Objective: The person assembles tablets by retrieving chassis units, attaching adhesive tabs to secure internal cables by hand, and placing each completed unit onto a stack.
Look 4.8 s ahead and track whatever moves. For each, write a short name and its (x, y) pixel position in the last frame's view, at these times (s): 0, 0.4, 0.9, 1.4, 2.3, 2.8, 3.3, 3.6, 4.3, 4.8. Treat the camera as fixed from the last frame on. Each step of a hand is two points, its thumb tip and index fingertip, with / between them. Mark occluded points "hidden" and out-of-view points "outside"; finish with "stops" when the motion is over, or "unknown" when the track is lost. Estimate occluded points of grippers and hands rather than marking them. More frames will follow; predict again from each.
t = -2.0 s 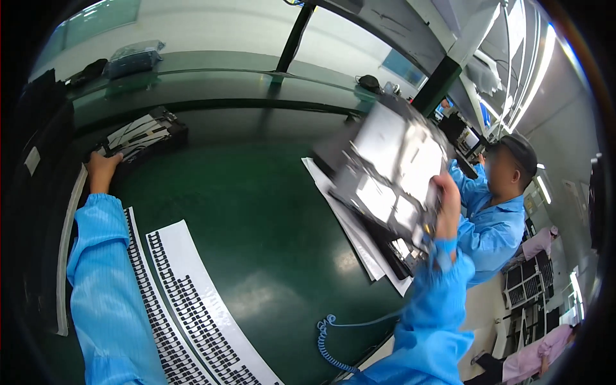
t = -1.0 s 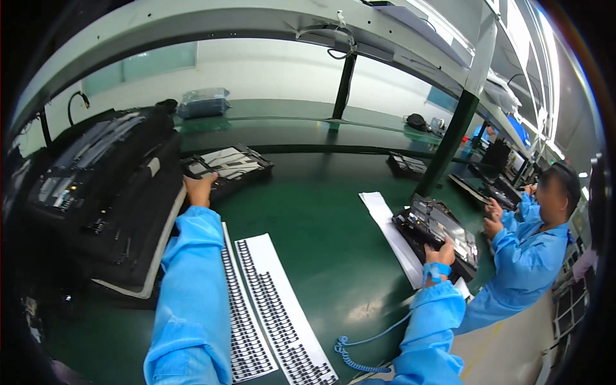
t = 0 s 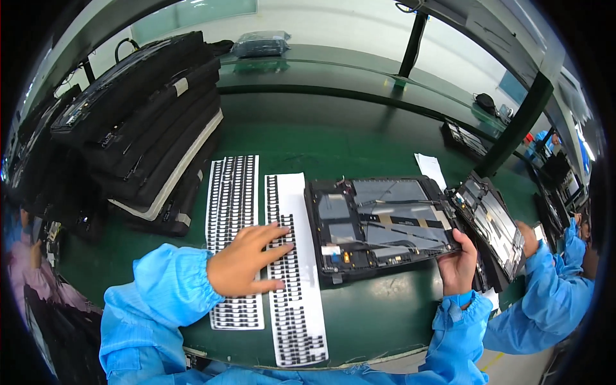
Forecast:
tablet chassis on black foam pad: (381, 223) (356, 218) (356, 218) (356, 218) (361, 218) (364, 217) (364, 217) (359, 219) (371, 218) (371, 218)
partly used sheet of black adhesive tabs: (294, 269) (295, 271) (291, 274) (273, 241) (273, 241) (273, 241) (273, 241) (273, 241) (293, 275) (282, 217)
left hand: (281, 284)/(288, 240) (278, 289)/(283, 250) (275, 273)/(273, 234) (279, 298)/(296, 263) (317, 297)/(327, 290) (334, 293)/(345, 291) (333, 290)/(340, 290) (335, 289)/(347, 285) (273, 270)/(277, 245) (315, 296)/(342, 269)
right hand: (454, 229)/(451, 224) (430, 233)/(436, 222) (286, 224)/(294, 226) (387, 245)/(388, 246) (379, 274)/(382, 270) (384, 282)/(386, 269) (382, 281)/(378, 269) (382, 276)/(379, 270) (285, 232)/(290, 226) (443, 254)/(442, 254)

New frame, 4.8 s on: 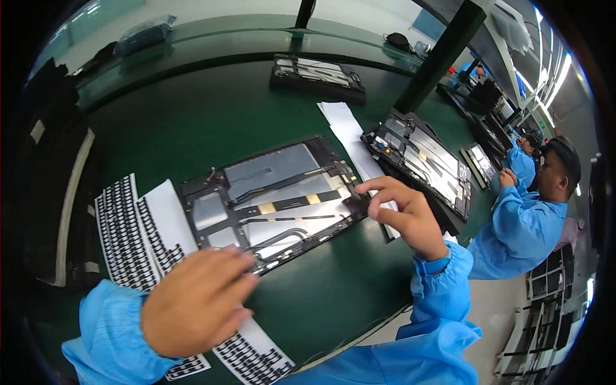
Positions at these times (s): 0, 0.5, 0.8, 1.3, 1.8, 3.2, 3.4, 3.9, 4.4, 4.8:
tablet chassis on black foam pad: (274, 204) (279, 199) (281, 196) (287, 195) (283, 193) hidden hidden hidden hidden hidden
tall stack of chassis and foam pads: (53, 178) (53, 178) (53, 178) (53, 178) (53, 178) (53, 178) (53, 178) (53, 178) (52, 191) (79, 123)
left hand: (238, 311)/(253, 276) (293, 287)/(310, 263) (293, 285)/(312, 262) (309, 278)/(323, 259) (302, 274)/(323, 253) unknown
right hand: (376, 217)/(374, 217) (353, 232)/(351, 231) (349, 230)/(349, 230) (354, 239)/(352, 230) (347, 231)/(348, 226) unknown

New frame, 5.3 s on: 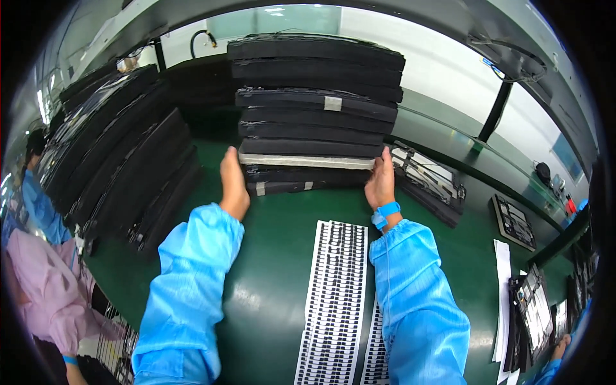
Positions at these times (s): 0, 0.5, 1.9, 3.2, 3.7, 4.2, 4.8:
tablet chassis on black foam pad: (316, 48) (272, 47) (255, 52) (255, 52) (255, 52) hidden hidden
tall stack of chassis and foam pads: (313, 117) (281, 112) (224, 98) stops
tablet chassis on black foam pad: (427, 179) (427, 179) (370, 164) (443, 243) (436, 300) (450, 308) (450, 308)
partly used sheet of black adhesive tabs: (376, 342) (376, 342) (376, 342) (376, 342) (380, 344) (374, 343) (381, 317)
full sheet of black adhesive tabs: (333, 303) (333, 303) (333, 303) (295, 310) (315, 306) (315, 306) (336, 307)
left hand: (233, 147)/(245, 146) (224, 131)/(229, 136) (346, 178)/(328, 137) (304, 298)/(316, 252) (337, 380)/(366, 366) (350, 346)/(363, 312) (339, 329)/(345, 273)
right hand: (383, 146)/(366, 141) (315, 173)/(330, 155) (386, 203)/(399, 177) (515, 255)/(505, 251) (495, 308)/(498, 302) (382, 307)/(384, 303) (470, 341)/(469, 342)

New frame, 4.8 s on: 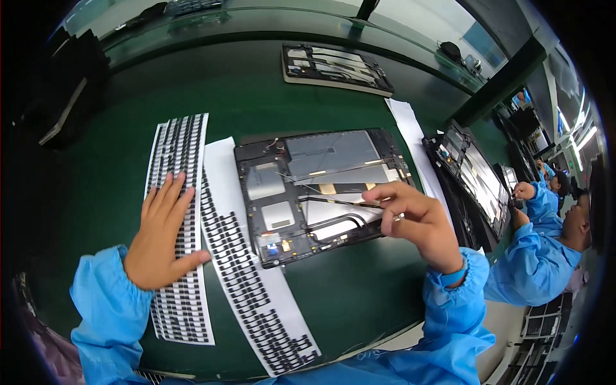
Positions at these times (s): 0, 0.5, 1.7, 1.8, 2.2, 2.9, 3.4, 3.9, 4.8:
tablet chassis on black foam pad: (324, 193) (327, 183) (321, 185) (321, 188) (330, 193) (351, 174) stops
partly used sheet of black adhesive tabs: (245, 265) (245, 265) (245, 265) (245, 265) (241, 257) (254, 257) (242, 262) (249, 253) (249, 253)
full sheet of black adhesive tabs: (178, 231) (190, 201) (190, 201) (190, 201) (160, 219) (149, 197) stops
left hand: (207, 255)/(186, 189) (281, 283)/(301, 264) (296, 280)/(313, 270) (295, 281)/(314, 271) (187, 262)/(173, 212) (249, 291)/(241, 242) (235, 291)/(233, 240) (292, 296)/(321, 245) (362, 257)/(383, 235)
right hand: (383, 229)/(383, 231) (353, 250)/(355, 249) (350, 251)/(351, 242) (349, 253)/(349, 243) (293, 328)/(282, 306) (257, 231)/(258, 217) (234, 221)/(240, 212) (413, 204)/(415, 204) (411, 214)/(413, 216)

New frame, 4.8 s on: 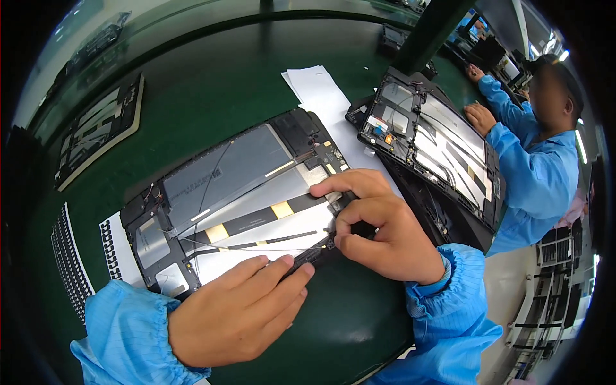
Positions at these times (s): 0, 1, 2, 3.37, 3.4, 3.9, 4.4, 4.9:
tablet chassis on black foam pad: (241, 207) (240, 202) (242, 204) (53, 303) (51, 306) stops
tablet chassis on white-edged foam pad: (99, 130) (99, 130) (99, 130) (55, 178) (55, 178) (106, 143) (81, 126) (266, 154)
partly used sheet of black adhesive tabs: (120, 255) (120, 255) (120, 255) (120, 255) (120, 255) (120, 255) (120, 255) (199, 303)
full sheet of black adhesive tabs: (71, 265) (71, 265) (71, 265) (71, 265) (71, 265) (115, 318) (99, 290) (99, 290)
left hand: (279, 319)/(299, 289) (283, 303)/(308, 274) (166, 294)/(130, 242) (66, 337)/(55, 346) unknown
right hand: (342, 242)/(347, 243) (350, 249)/(348, 242) (350, 190)/(358, 169) (80, 177)/(74, 169) (82, 174)/(76, 168) (153, 142)/(142, 124) (120, 90)/(139, 87) (439, 144)/(415, 115)

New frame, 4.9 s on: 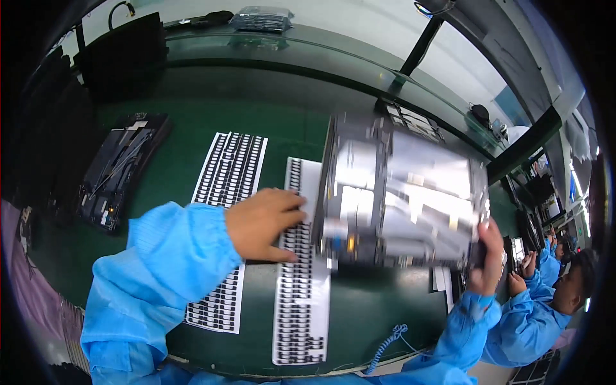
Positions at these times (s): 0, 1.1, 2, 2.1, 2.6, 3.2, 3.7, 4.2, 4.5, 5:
tablet chassis on white-edged foam pad: (404, 197) (368, 232) (364, 232) (365, 231) (368, 232) (370, 233) (367, 235) (367, 235) (367, 235) (377, 232)
partly used sheet of black adhesive tabs: (302, 262) (288, 263) (279, 231) (279, 231) (279, 231) (279, 231) (279, 231) (279, 273) (283, 268) (283, 268)
left hand: (290, 260)/(302, 216) (273, 265)/(286, 215) (312, 299)/(330, 297) (312, 299)/(329, 297) (329, 303)/(344, 304) (329, 306)/(338, 306) (298, 295)/(327, 279) (259, 269)/(271, 234) (253, 264)/(267, 232) (354, 311)/(375, 298)
right hand: (480, 222)/(475, 209) (304, 223)/(306, 220) (381, 294)/(385, 289) (381, 292)/(385, 288) (378, 293)/(381, 290) (379, 298)/(381, 287) (383, 291)/(384, 282) (289, 241)/(294, 233) (359, 237)/(361, 233) (419, 282)/(419, 281)

